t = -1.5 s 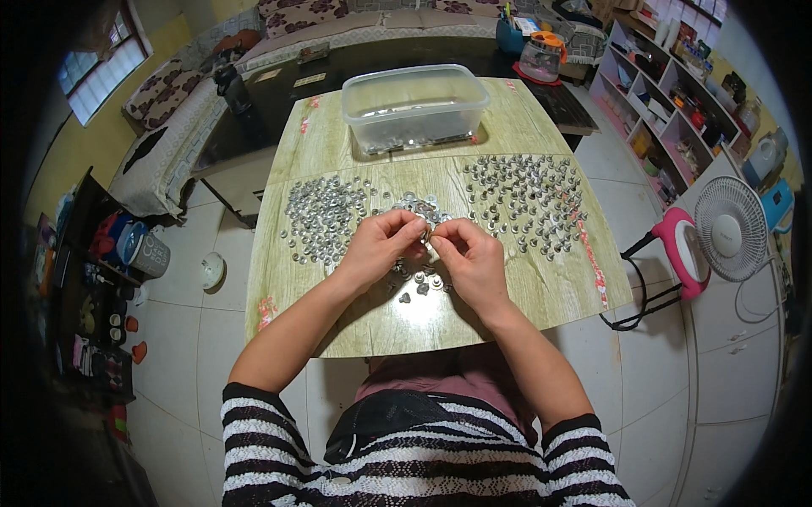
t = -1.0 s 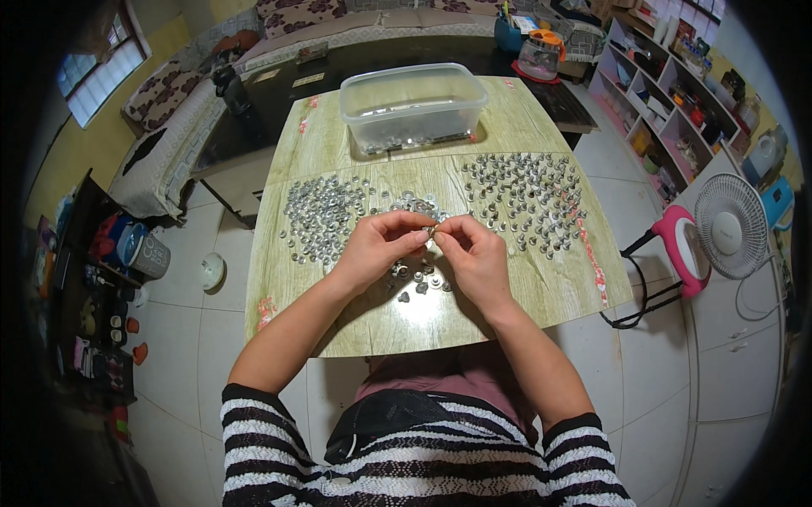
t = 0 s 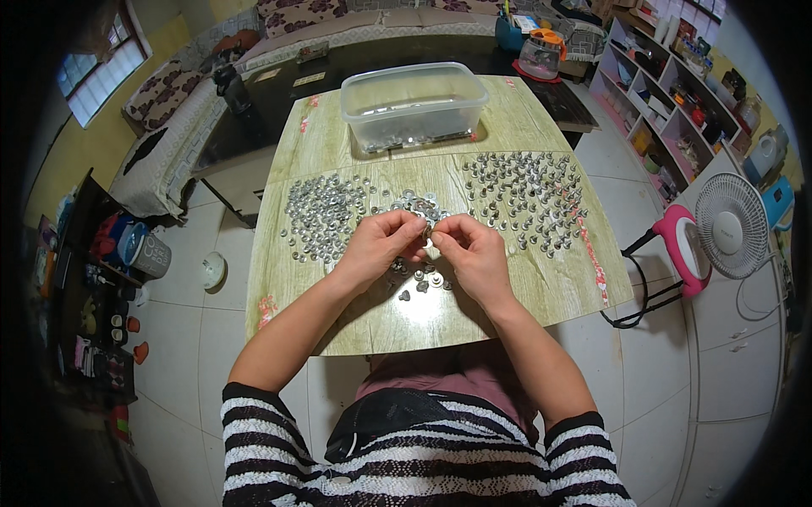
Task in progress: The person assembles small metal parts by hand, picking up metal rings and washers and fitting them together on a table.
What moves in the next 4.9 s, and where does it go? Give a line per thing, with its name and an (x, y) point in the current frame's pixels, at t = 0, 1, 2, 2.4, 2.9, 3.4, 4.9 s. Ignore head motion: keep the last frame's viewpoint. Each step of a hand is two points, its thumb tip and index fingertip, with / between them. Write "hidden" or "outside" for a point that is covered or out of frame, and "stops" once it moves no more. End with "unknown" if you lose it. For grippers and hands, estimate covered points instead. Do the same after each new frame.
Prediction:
small metal button stud: (429, 232) (420, 211) (428, 210) (428, 211) (429, 213) (429, 214) (476, 242)
small round silver cap: hidden (413, 210) (421, 210) (422, 211) (422, 213) (416, 204) (365, 178)
left hand: (421, 228)/(428, 226) (396, 190)/(417, 198) (403, 194)/(420, 191) (399, 193)/(418, 190) (413, 207)/(420, 195) (414, 196)/(419, 209) (361, 180)/(365, 168)
right hand: (437, 236)/(437, 235) (427, 211)/(427, 210) (434, 214)/(433, 213) unknown

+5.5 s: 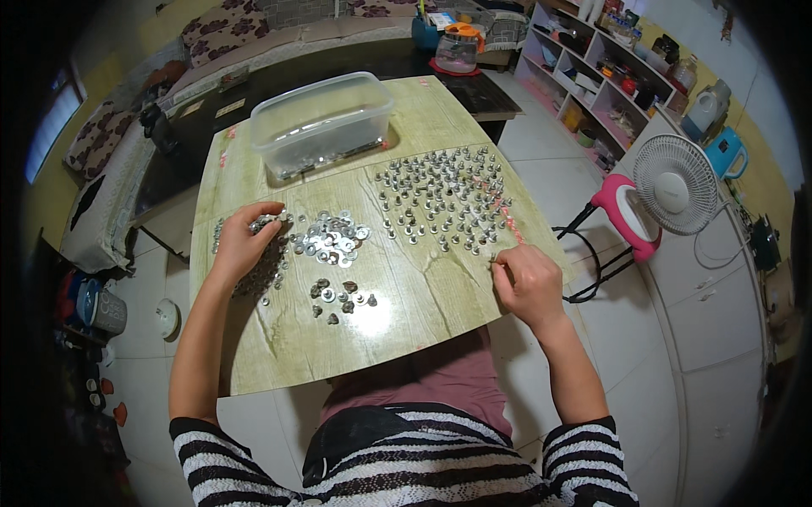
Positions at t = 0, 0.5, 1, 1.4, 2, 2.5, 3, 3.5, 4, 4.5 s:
small metal button stud: (492, 260) (504, 237) (503, 237) (493, 243) (473, 253) stops
small metal button stud: (372, 300) (372, 300) (372, 300) (372, 300) (370, 299) (349, 256) (346, 251) stops
left hand: (275, 224)/(277, 208) (277, 237)/(280, 220) (280, 241)/(283, 225) (290, 246)/(293, 228) (322, 258)/(325, 238) (351, 264)/(355, 241) (338, 255)/(343, 242) (343, 254)/(347, 242) (347, 257)/(350, 247) (347, 255)/(350, 248)
right hand: (498, 266)/(502, 266) (516, 243)/(519, 244) (509, 239)/(517, 235) (502, 233)/(505, 231) (375, 295)/(377, 283) (361, 253)/(355, 248) stops

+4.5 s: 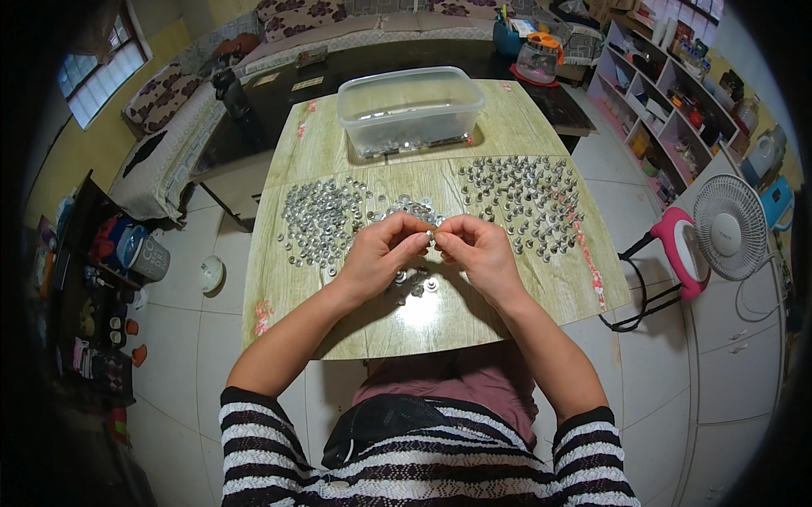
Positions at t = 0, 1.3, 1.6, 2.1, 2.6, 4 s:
small metal button stud: (431, 234) (428, 221) (431, 218) (432, 221) stops
left hand: (426, 240)/(429, 233) (391, 201)/(416, 195) (393, 203)/(416, 202) (397, 200)/(424, 200) (415, 214)/(427, 207) (412, 209)/(424, 214)
right hand: (438, 237)/(437, 236) (438, 220)/(437, 219) stops

